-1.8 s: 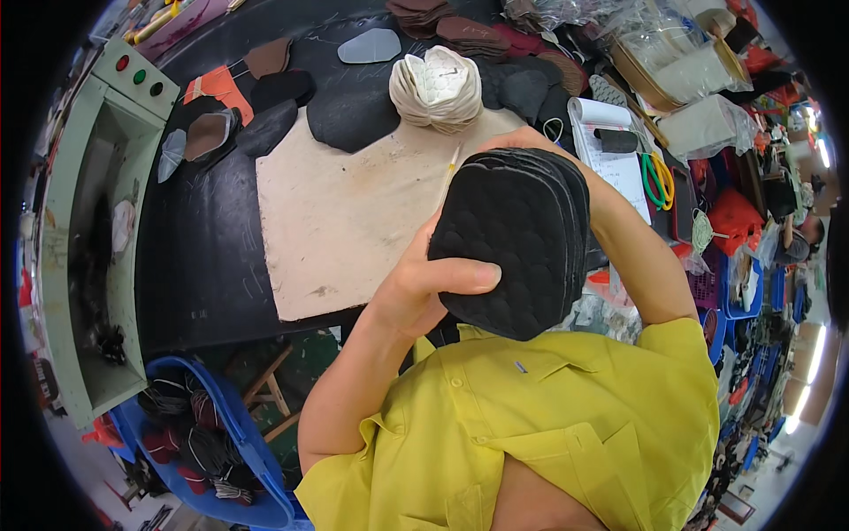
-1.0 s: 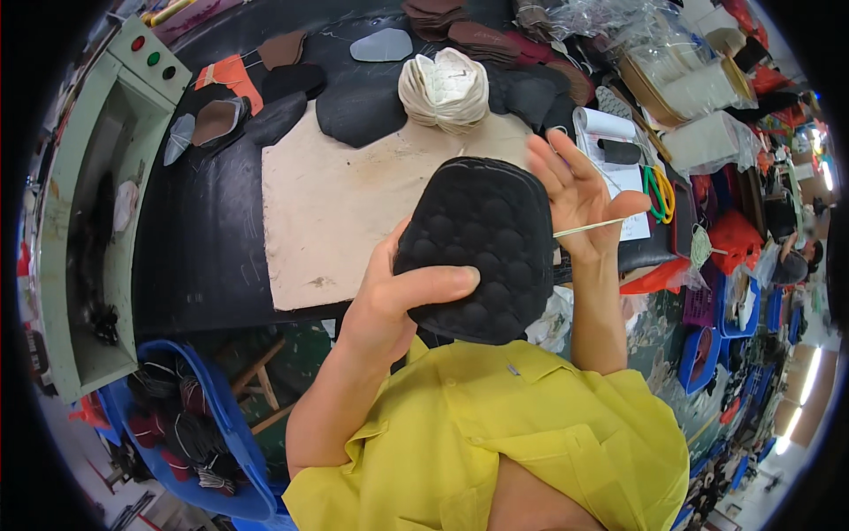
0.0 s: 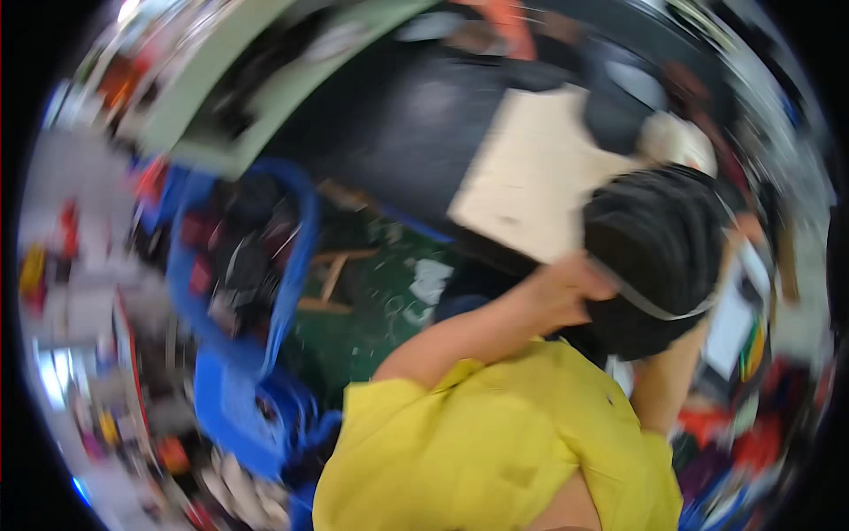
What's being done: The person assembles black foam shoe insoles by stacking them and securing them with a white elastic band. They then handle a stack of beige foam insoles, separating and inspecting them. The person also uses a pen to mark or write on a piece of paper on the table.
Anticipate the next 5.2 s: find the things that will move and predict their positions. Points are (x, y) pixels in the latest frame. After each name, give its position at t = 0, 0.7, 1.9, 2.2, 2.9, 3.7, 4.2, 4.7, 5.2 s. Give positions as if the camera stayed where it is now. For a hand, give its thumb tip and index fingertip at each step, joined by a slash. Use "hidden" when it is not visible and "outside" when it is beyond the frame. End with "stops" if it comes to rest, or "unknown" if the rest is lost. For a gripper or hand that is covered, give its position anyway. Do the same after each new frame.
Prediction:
stack of black foam insoles: (653, 259) (358, 174) (282, 213) stops
white elastic band: (657, 311) (363, 194) (279, 223) stops
stack of beige foam insoles: (679, 143) (679, 143) (689, 157) (649, 196) (643, 268) (641, 183) (687, 154) (672, 210) (645, 207)
white elastic band: hidden hidden (684, 142) (672, 193) (699, 224) (717, 248) stops
left hand: (578, 284)/(623, 245) (362, 205)/(328, 174) (667, 156)/(678, 162) (590, 190)/(595, 176) (562, 300)/(569, 253) (644, 202)/(649, 119) (679, 171)/(714, 157) (651, 155)/(668, 175) (660, 184)/(657, 184)
right hand: (698, 205)/(682, 165) (495, 260)/(475, 255) (677, 203)/(710, 159) (704, 228)/(709, 213) (687, 325)/(685, 315) (688, 232)/(686, 229) (728, 208)/(692, 193) (717, 210)/(689, 192) (668, 238)/(705, 207)

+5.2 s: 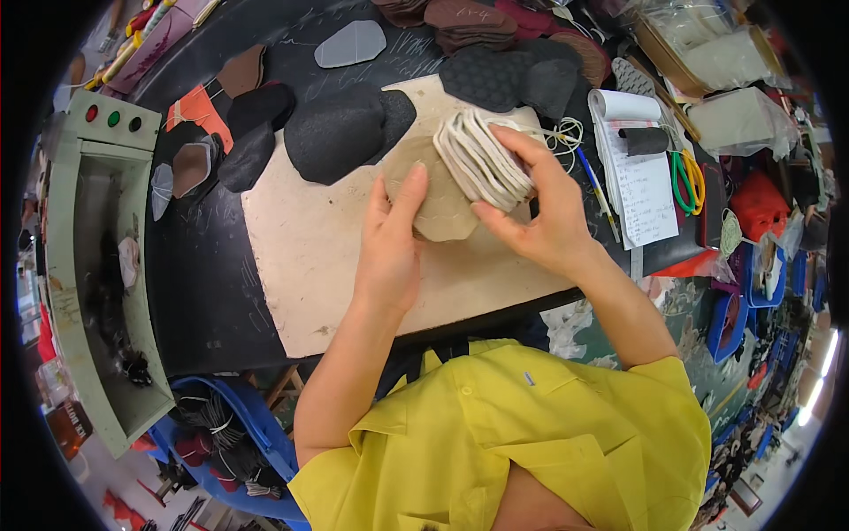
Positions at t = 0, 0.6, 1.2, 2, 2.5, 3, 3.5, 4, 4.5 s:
stack of beige foam insoles: (431, 192) (449, 170) (440, 92) stops
second stack of beige foam insoles: (484, 159) (555, 100) (531, 179) (512, 168) (523, 165) stops
stack of pale pink fabric pieces: (129, 262) (129, 262) (129, 262) (131, 248) (243, 241) (296, 263) (209, 332) (247, 325) (303, 267)
white elastic band: hidden hidden hidden hidden (318, 201) (332, 224) (204, 271) (275, 164) (275, 164)
left hand: (415, 169)/(425, 155) (427, 145)/(423, 124) (400, 82)/(389, 51) (141, 256)/(131, 257) (262, 279)/(245, 243) (300, 269)/(291, 239) (214, 367)/(208, 341) (240, 341)/(231, 315) (308, 278)/(274, 259)
right hand: (479, 208)/(496, 136) (585, 113)/(591, 76) (508, 136)/(511, 125) (460, 174)/(454, 167) (256, 257)/(256, 214) (330, 254)/(341, 235) (219, 255)/(221, 250) (241, 290)/(238, 256) (379, 220)/(383, 208)

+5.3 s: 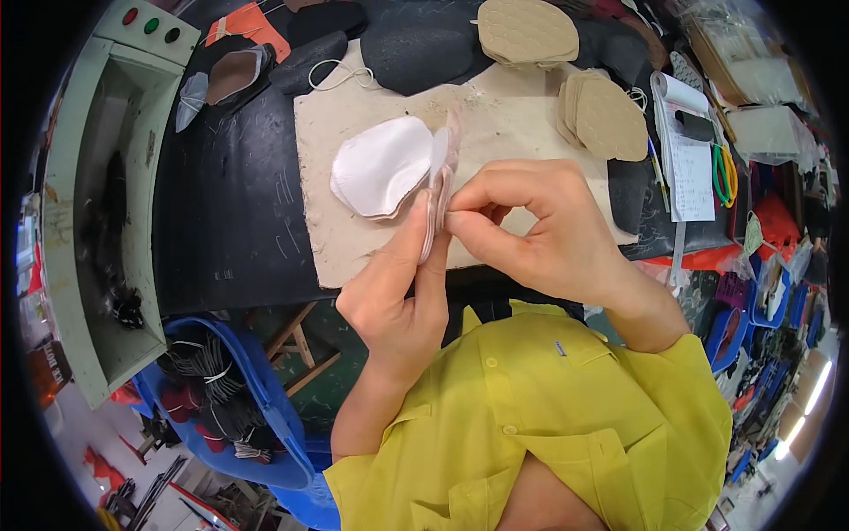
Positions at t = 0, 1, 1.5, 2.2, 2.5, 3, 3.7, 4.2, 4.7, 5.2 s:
pale pink fabric piece: (439, 186) (445, 230) (431, 242) (436, 247) (483, 200) (483, 200) (483, 200) (483, 200) (483, 200) hidden
pale pink fabric piece: hidden hidden hidden hidden (434, 230) (457, 224) (463, 257) (449, 253) (390, 295) (478, 205)
translucent backing film: hidden hidden hidden hidden hidden hidden hidden (463, 257) (598, 326) hidden
left hand: (435, 235)/(416, 194) (398, 239)/(417, 235) (366, 228)/(381, 220) (385, 325)/(347, 194) (417, 259)/(404, 211) (426, 266)/(434, 224) (449, 278)/(449, 247) (428, 263)/(421, 241) (339, 276)/(342, 255) (357, 179)/(326, 158)
right hand: (458, 224)/(459, 214) (464, 232)/(474, 232) (621, 319)/(621, 257) (475, 213)/(458, 211) (474, 228)/(468, 205) (476, 268)/(465, 265) (473, 280)/(470, 282) (462, 278)/(481, 265) (604, 324)/(596, 246) (507, 189)/(511, 167)

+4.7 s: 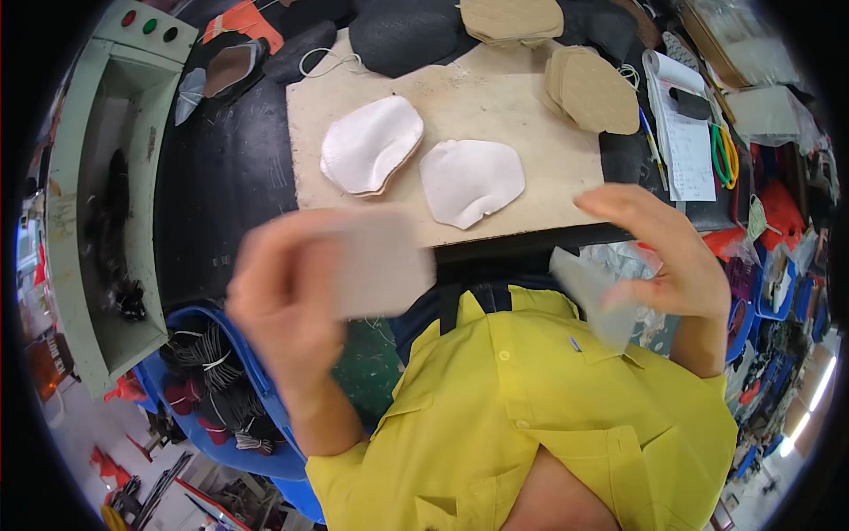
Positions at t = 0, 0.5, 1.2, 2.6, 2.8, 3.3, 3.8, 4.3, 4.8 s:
pale pink fabric piece: (371, 262) (468, 181) (466, 209) (466, 209) (466, 209) (466, 209) hidden hidden hidden
pale pink fabric piece: hidden hidden (375, 185) (351, 205) (353, 223) (222, 237) (482, 185) (442, 193) (442, 193)
pale pink fabric piece: hidden hidden hidden (335, 146) (335, 146) (335, 146) (348, 149) (318, 152) (357, 140)
translucent backing film: hidden hidden hidden hidden (357, 202) (493, 141) hidden hidden hidden
left hand: (321, 244)/(324, 222) (345, 157)/(316, 138) (355, 205)/(341, 165) (340, 238)/(329, 203) (322, 223)/(328, 197) (206, 261)/(201, 252) (404, 192)/(386, 158) (294, 182)/(299, 149) (363, 225)/(340, 166)
right hand: (598, 297)/(585, 213) (496, 164)/(500, 143) (392, 153)/(391, 133) (361, 222)/(369, 226) (379, 227)/(386, 225) (515, 175)/(522, 171) (504, 189)/(498, 153) (413, 168)/(400, 147) (383, 204)/(382, 209)

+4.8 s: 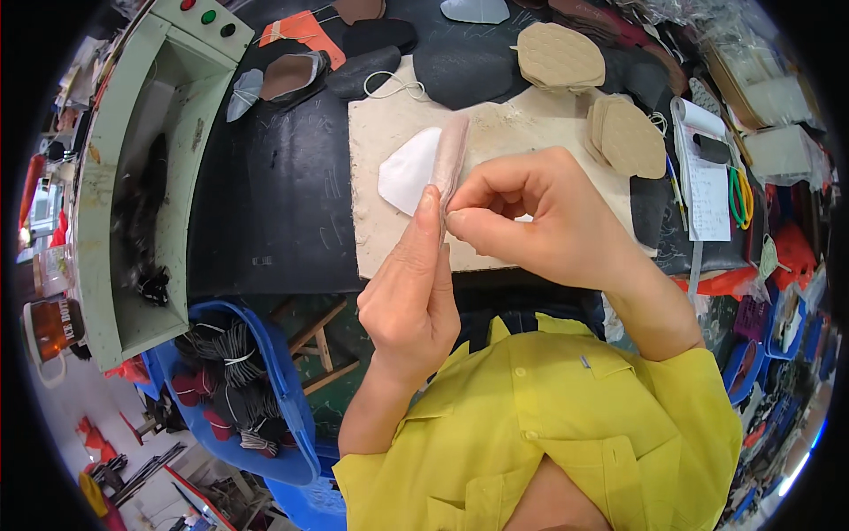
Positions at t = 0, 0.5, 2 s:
pale pink fabric piece: (450, 166) (462, 174) (468, 210)
left hand: (433, 240)/(422, 186) (436, 244)/(437, 196) (432, 226)/(438, 206)
right hand: (459, 223)/(454, 228) (470, 227)/(465, 240) (476, 244)/(478, 237)

